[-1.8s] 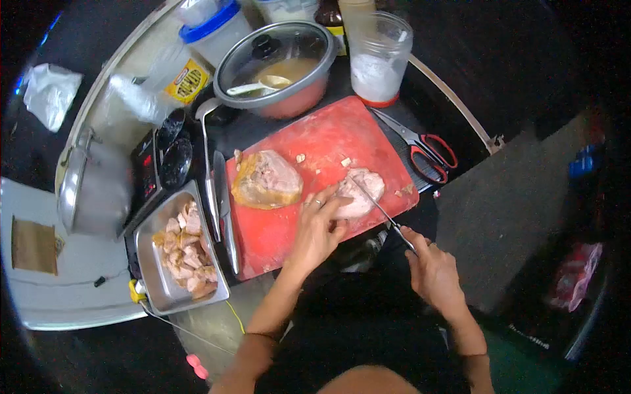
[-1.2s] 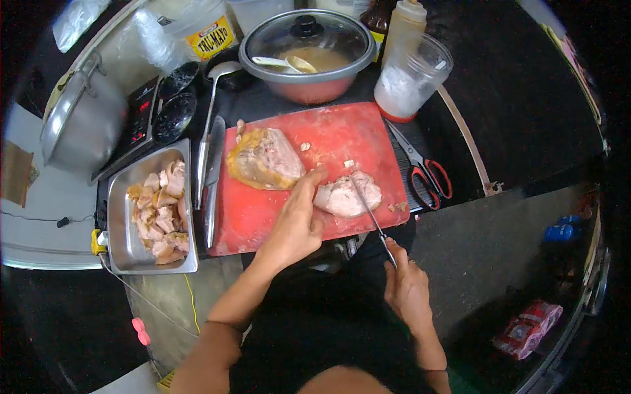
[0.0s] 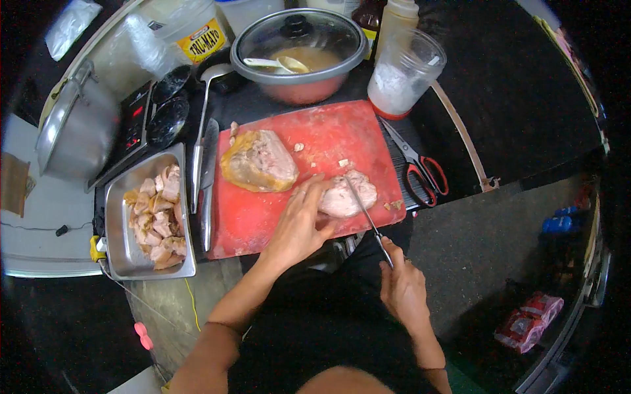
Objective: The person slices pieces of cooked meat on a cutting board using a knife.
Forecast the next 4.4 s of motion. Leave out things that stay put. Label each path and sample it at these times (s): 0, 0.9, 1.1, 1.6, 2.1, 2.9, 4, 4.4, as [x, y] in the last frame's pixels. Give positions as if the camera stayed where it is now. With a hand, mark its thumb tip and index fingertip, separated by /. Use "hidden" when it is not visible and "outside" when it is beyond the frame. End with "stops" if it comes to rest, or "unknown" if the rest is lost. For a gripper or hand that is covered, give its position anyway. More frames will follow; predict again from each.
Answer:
black-handled kitchen knife: [372, 224] [365, 232] stops
left hand: [331, 220]/[329, 184] [344, 220]/[336, 188] [343, 221]/[336, 189] [333, 226]/[326, 189] [334, 225]/[328, 189] [333, 225]/[328, 189] [344, 225]/[331, 185] [344, 225]/[333, 190]
right hand: [384, 265]/[386, 240] [377, 277]/[382, 251] stops

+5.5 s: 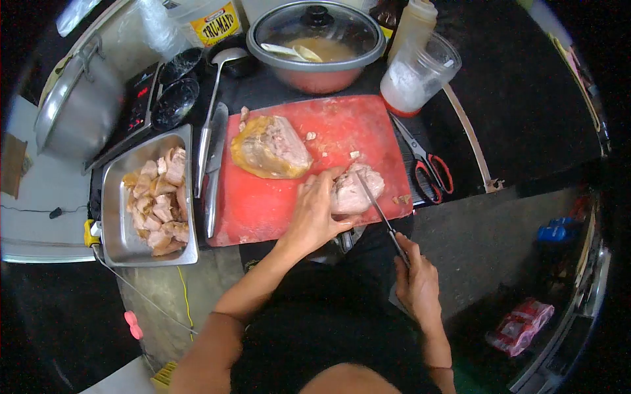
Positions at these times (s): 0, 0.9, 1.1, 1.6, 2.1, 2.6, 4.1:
left hand: [356, 216]/[341, 172] [357, 216]/[349, 182] [359, 215]/[350, 181] [360, 223]/[343, 166] [339, 217]/[335, 185] [361, 210]/[356, 181] [363, 210]/[355, 185]

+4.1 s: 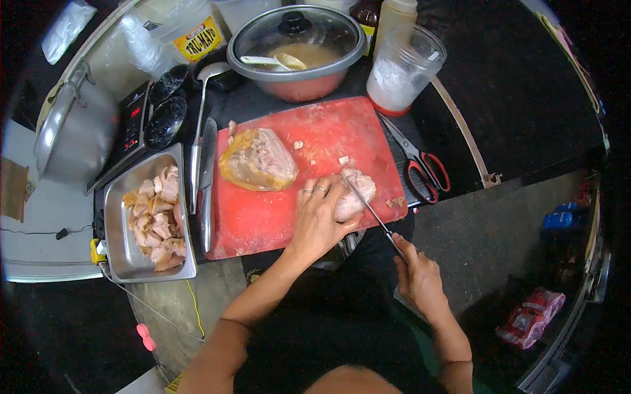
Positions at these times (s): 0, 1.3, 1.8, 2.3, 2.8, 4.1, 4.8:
black-handled kitchen knife: [378, 219] [378, 220] [377, 218] [364, 204] [375, 222] [337, 205] [360, 212]
left hand: [354, 216]/[344, 192] [352, 215]/[343, 192] [353, 216]/[342, 188] [351, 215]/[341, 193] [344, 215]/[329, 186] [329, 217]/[320, 200] [333, 216]/[314, 192]
right hand: [399, 262]/[396, 237] [398, 263]/[398, 237] [397, 261]/[394, 235] [380, 244]/[378, 218] [394, 268]/[394, 243] [357, 245]/[354, 220] [380, 249]/[381, 229]

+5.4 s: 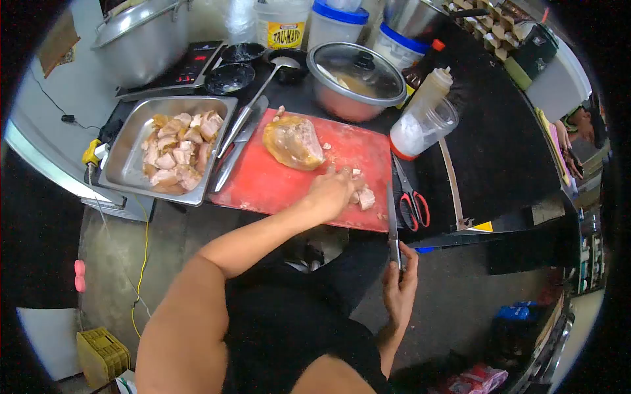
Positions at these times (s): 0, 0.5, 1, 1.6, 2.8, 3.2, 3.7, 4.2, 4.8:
black-handled kitchen knife: [393, 228] [391, 227] [386, 221] [405, 225] [363, 212] [352, 204] [361, 209] [377, 217] [385, 226]
pale piece of cooked meat: [354, 191] [356, 187] [203, 112] [206, 136] [206, 136] [206, 136] [206, 136] hidden hidden
large cooked meat chunk with golden skin: [293, 142] [293, 142] [293, 142] [293, 142] [293, 142] [293, 142] [300, 145] [301, 154] [301, 154]
thick slice of pale meat: [366, 198] [366, 198] [366, 198] [369, 196] [189, 120] hidden hidden hidden hidden
left hand: [351, 204]/[360, 184] [349, 189]/[355, 184] [196, 111]/[199, 98] [372, 203]/[378, 190] [190, 132]/[192, 115] [275, 144]/[268, 123] [301, 150]/[293, 124] [329, 147]/[326, 132] [332, 142]/[334, 135]
right hand: [394, 263]/[400, 245] [392, 259]/[398, 242] [388, 256]/[394, 239] [402, 265]/[411, 247] [369, 248]/[377, 225] [359, 243]/[366, 220] [368, 244]/[372, 222] [380, 250]/[387, 229] [385, 258]/[395, 238]

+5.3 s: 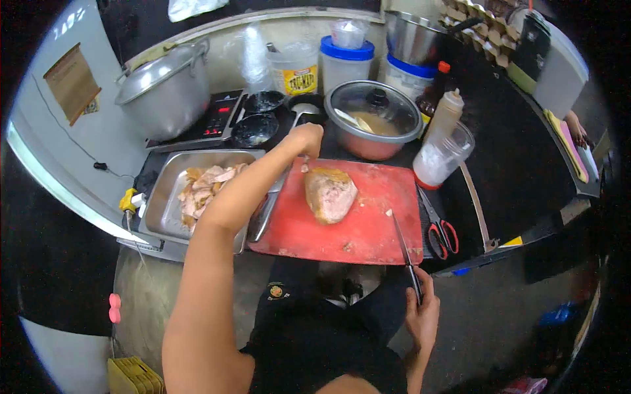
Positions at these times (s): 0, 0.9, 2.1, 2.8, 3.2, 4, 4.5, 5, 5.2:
black-handled kitchen knife: [406, 257] [381, 236] [383, 248] [378, 231] [379, 228] [381, 228] [382, 235] [381, 252] [387, 259]
large cooked meat chunk with golden skin: [330, 194] [345, 215] [357, 223] stops
left hand: [311, 152]/[311, 150] [343, 216]/[346, 188] [356, 221]/[355, 195] [358, 222]/[357, 197] [358, 221]/[356, 196] [356, 219]/[355, 198] [354, 218]/[356, 198] [350, 218]/[350, 197] [354, 217]/[357, 193]
right hand: [411, 290]/[416, 269] [382, 272]/[390, 244] [387, 289]/[393, 258] [381, 266]/[385, 236] [385, 271]/[388, 241] [386, 268]/[387, 241] [386, 277]/[388, 253] [382, 290]/[388, 264] [390, 296]/[396, 273]

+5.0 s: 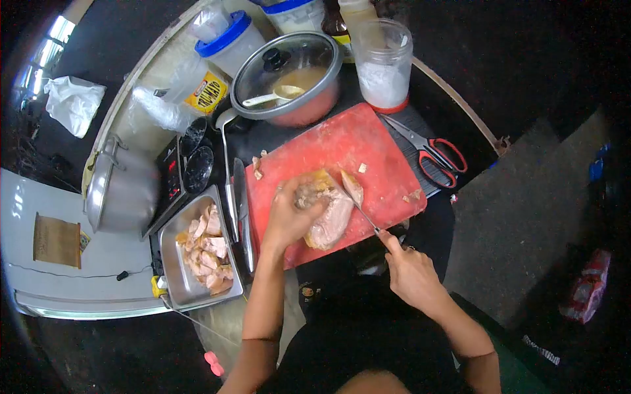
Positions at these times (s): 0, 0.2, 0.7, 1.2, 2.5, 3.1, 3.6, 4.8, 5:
black-handled kitchen knife: [370, 222] [379, 229] [398, 245] [402, 247] [389, 232] [369, 226] [383, 225] [374, 225] [366, 206]
large cooked meat chunk with golden skin: [324, 209] [325, 212] [318, 213] [318, 213] [318, 213] [318, 213] [312, 209] [285, 200] [290, 196]
small wedge of cooked meat: [352, 187] [352, 187] [372, 186] [352, 171] hidden hidden hidden hidden hidden
left hand: [319, 203]/[308, 181] [318, 203]/[308, 176] [364, 191]/[369, 176] [351, 181]/[348, 171] [244, 252]/[234, 229] [296, 251]/[274, 213] [292, 225]/[296, 202] [297, 229]/[277, 189] [290, 222]/[280, 185]
right hand: [391, 263]/[384, 232] [401, 268]/[395, 240] [423, 287]/[418, 263] [419, 284]/[420, 257] [406, 270]/[406, 238] [396, 264]/[388, 237] [406, 263]/[402, 236] [399, 261]/[394, 235] [387, 237]/[383, 212]

